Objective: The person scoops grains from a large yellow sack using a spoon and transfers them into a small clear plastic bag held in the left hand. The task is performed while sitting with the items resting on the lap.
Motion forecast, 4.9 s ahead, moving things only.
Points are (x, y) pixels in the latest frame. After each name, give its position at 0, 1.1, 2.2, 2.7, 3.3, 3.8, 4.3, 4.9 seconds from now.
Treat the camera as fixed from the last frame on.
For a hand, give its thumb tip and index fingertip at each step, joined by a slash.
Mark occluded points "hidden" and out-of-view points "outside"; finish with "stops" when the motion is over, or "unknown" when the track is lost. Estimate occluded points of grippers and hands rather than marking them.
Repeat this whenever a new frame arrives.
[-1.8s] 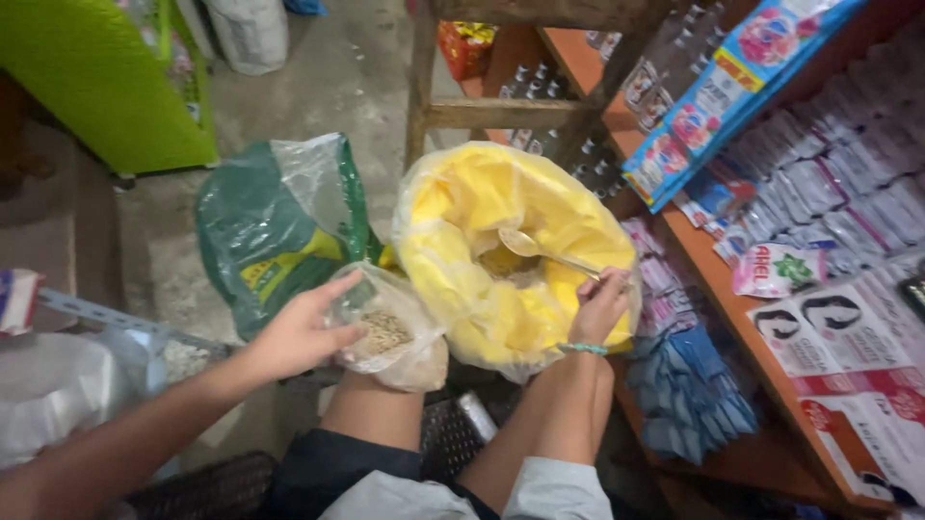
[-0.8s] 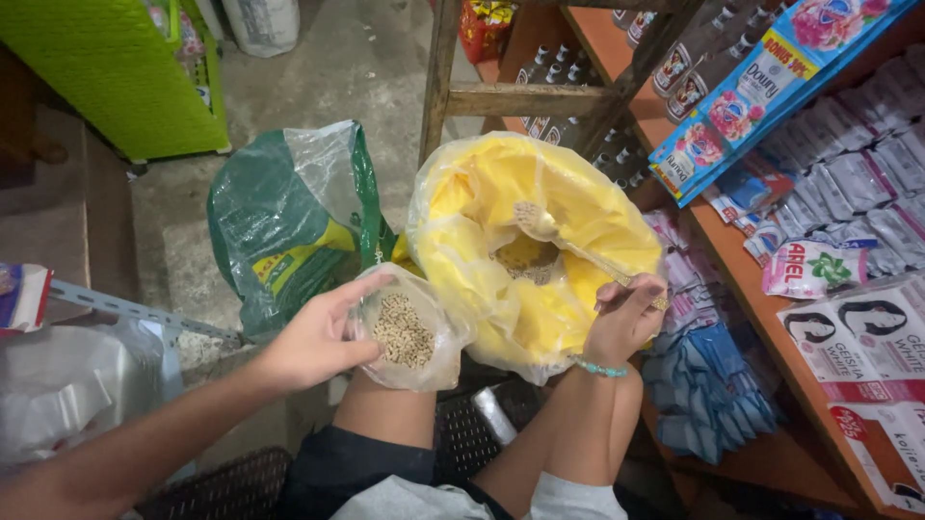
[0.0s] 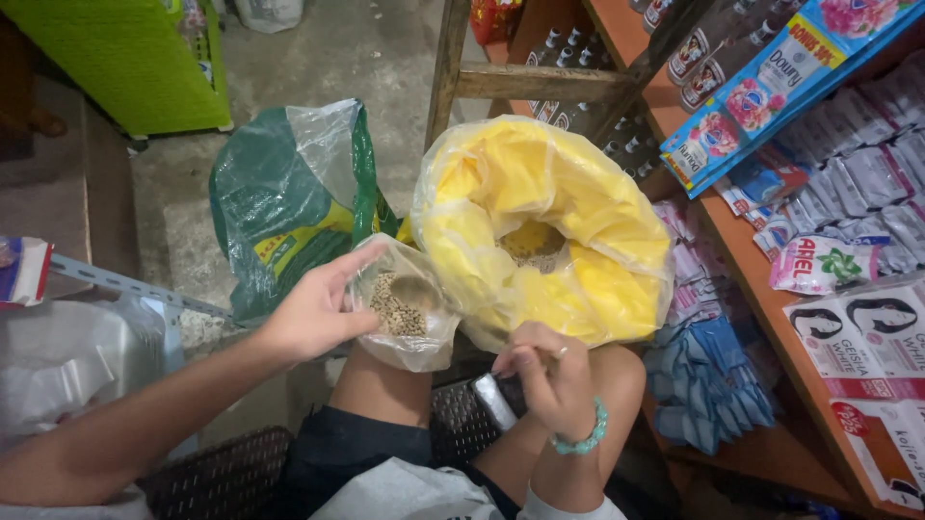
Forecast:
gold metal spoon: (462, 318) hidden (559, 255) (590, 251) (601, 253) (517, 270) (573, 254) (585, 263)
left hand: (375, 321)/(382, 239) (370, 319)/(390, 283) (368, 317)/(391, 262) (372, 316)/(394, 261) (380, 313)/(392, 257) (382, 315)/(388, 255) (378, 317)/(391, 254) (378, 329)/(398, 267)
right hand: (522, 344)/(499, 357) (563, 255)/(563, 262) (574, 273)/(573, 277) (601, 278)/(603, 270) (614, 281)/(616, 266) (557, 310)/(550, 289) (590, 279)/(584, 261) (605, 297)/(601, 286)

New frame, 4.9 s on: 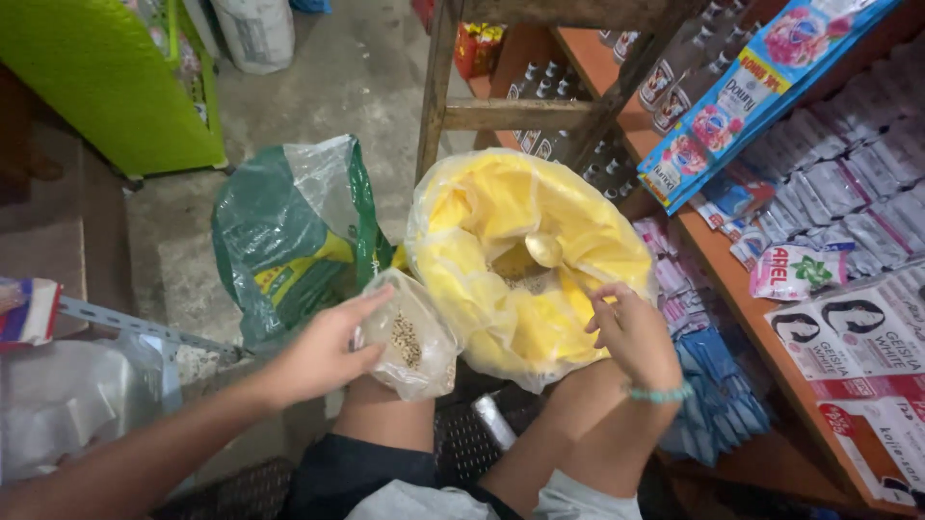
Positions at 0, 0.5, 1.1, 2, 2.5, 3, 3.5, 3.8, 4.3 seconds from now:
gold metal spoon: (572, 277) (425, 255) outside (387, 254) (547, 280) (530, 280) (515, 280) (508, 280) (557, 283)
small clear plastic bag of grains: (409, 337) (402, 349) (418, 349) (397, 353) (412, 347) (406, 345) (409, 344) stops
left hand: (378, 351)/(395, 290) (394, 363)/(405, 319) (378, 359)/(405, 301) (376, 362)/(399, 309) (383, 367)/(406, 313) (373, 364)/(389, 300) (370, 370)/(398, 299) (374, 367)/(398, 300) (377, 360)/(399, 296)
right hand: (593, 308)/(589, 299) (430, 306)/(419, 300) (11, 512)/outside (439, 298)/(461, 282) (568, 280)/(560, 283) (526, 282)/(525, 270) (529, 278)/(530, 278) (523, 282)/(516, 284) (587, 298)/(578, 300)

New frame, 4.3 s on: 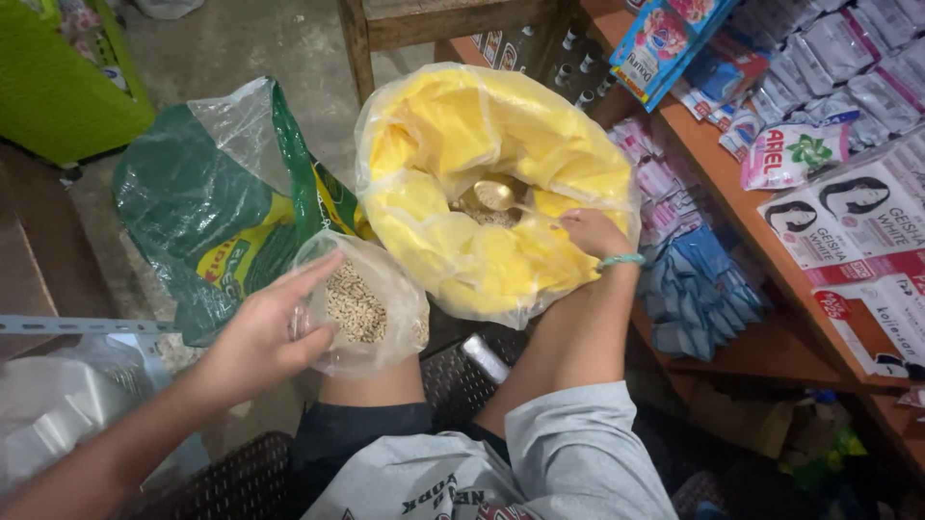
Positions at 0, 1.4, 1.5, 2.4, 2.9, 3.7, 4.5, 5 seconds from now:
gold metal spoon: (530, 211) (526, 202) (522, 203) (482, 216) (540, 200) (558, 190) (526, 201) (529, 196)
left hand: (327, 334)/(339, 261) (321, 323)/(330, 248) (319, 326)/(329, 250) (316, 327)/(327, 254) (319, 326)/(330, 254) (323, 324)/(335, 255) (332, 322)/(341, 246) (338, 317)/(343, 246)
right hand: (563, 222)/(555, 225) (547, 205)/(548, 207) (536, 203)/(537, 202) (497, 219)/(487, 213) (562, 221)/(562, 207) (577, 218)/(577, 203) (552, 224)/(564, 221) (562, 226)/(562, 215)

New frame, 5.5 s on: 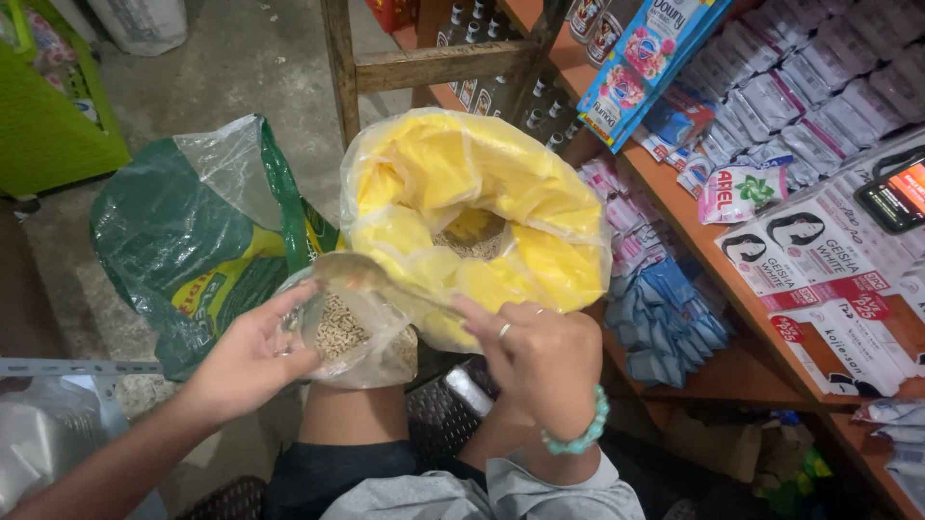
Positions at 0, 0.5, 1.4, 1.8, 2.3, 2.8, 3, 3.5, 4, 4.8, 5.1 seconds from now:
gold metal spoon: (412, 293) (494, 235) (467, 249) (459, 252) (497, 248) (531, 235) (530, 236) (534, 232) (499, 235) (403, 331) (497, 259)
small clear plastic bag of grains: (351, 329) (347, 329) (344, 346) (348, 345) (345, 352) (349, 336) stops
left hand: (317, 361)/(313, 293) (318, 358)/(324, 281) (294, 378)/(344, 313) (298, 381)/(332, 314) (308, 350)/(326, 335) (298, 362)/(309, 283) (299, 364)/(310, 287) (302, 366)/(308, 286) (309, 365)/(311, 280) (306, 368)/(306, 285) (301, 366)/(306, 284)
right hand: (474, 322)/(461, 319) (531, 268)/(526, 251) (484, 248)/(478, 247) (461, 260)/(456, 247) (521, 263)/(513, 252) (549, 266)/(550, 251) (549, 268)/(549, 250) (560, 266)/(558, 250) (540, 273)/(533, 253) (463, 353)/(449, 335) (537, 289)/(528, 270)

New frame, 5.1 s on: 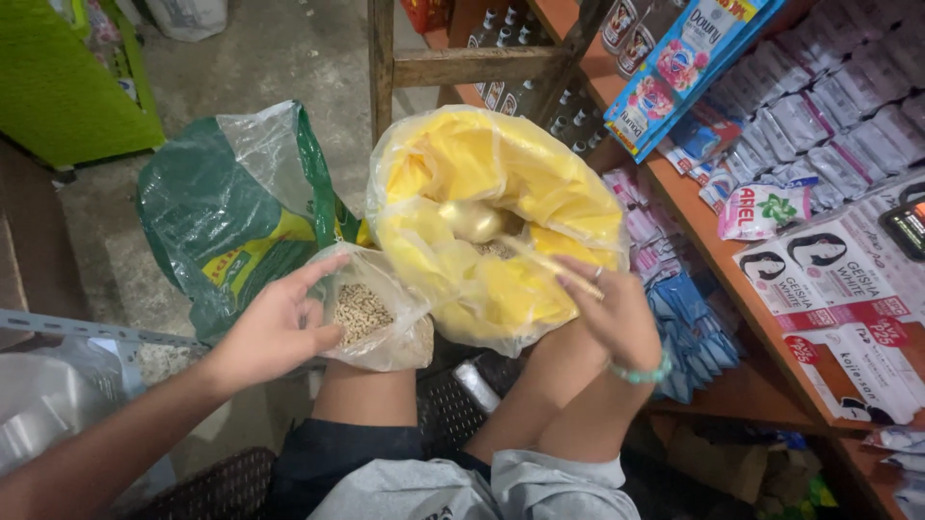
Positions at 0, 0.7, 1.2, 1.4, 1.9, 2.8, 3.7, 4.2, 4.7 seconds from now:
gold metal spoon: (523, 250) (479, 250) (479, 249) (479, 250) (499, 240) (539, 221) (542, 229) (552, 229) (499, 249)
right hand: (560, 281)/(552, 263) (496, 262)/(484, 252) (491, 261)/(476, 252) (490, 261)/(475, 254) (495, 244)/(491, 245) (606, 226)/(583, 227) (654, 257)/(618, 256) (593, 230)/(574, 234) (532, 234)/(516, 235)

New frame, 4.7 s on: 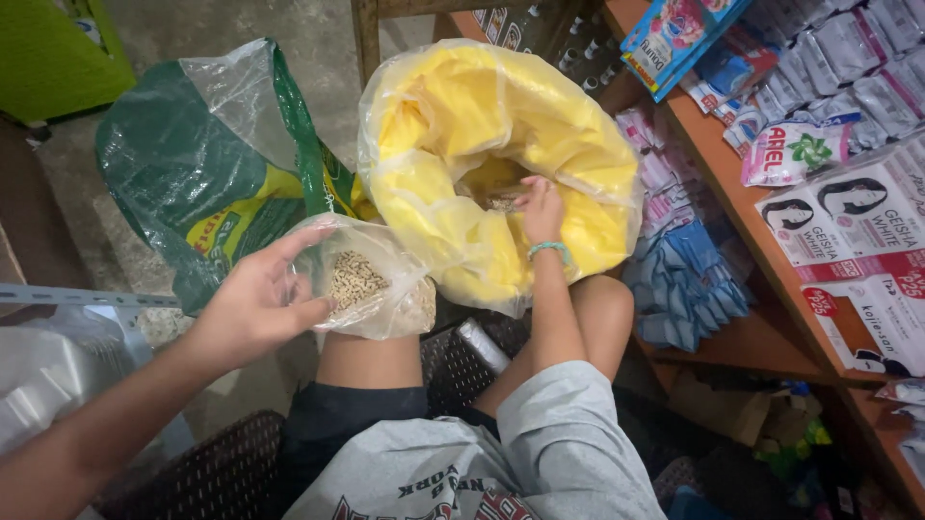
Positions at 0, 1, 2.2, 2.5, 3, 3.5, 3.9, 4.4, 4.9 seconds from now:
gold metal spoon: (506, 198) (555, 180) (488, 197) (514, 192) (550, 187) (461, 245) (540, 177) (507, 196) (539, 190)
right hand: (541, 181)/(523, 181) (644, 195)/(609, 189) (525, 195)/(505, 188) (574, 199)/(552, 191) (633, 212)/(603, 201) (607, 279)/(569, 263) (607, 174)/(583, 171) (550, 185)/(528, 183) (613, 194)/(586, 187)

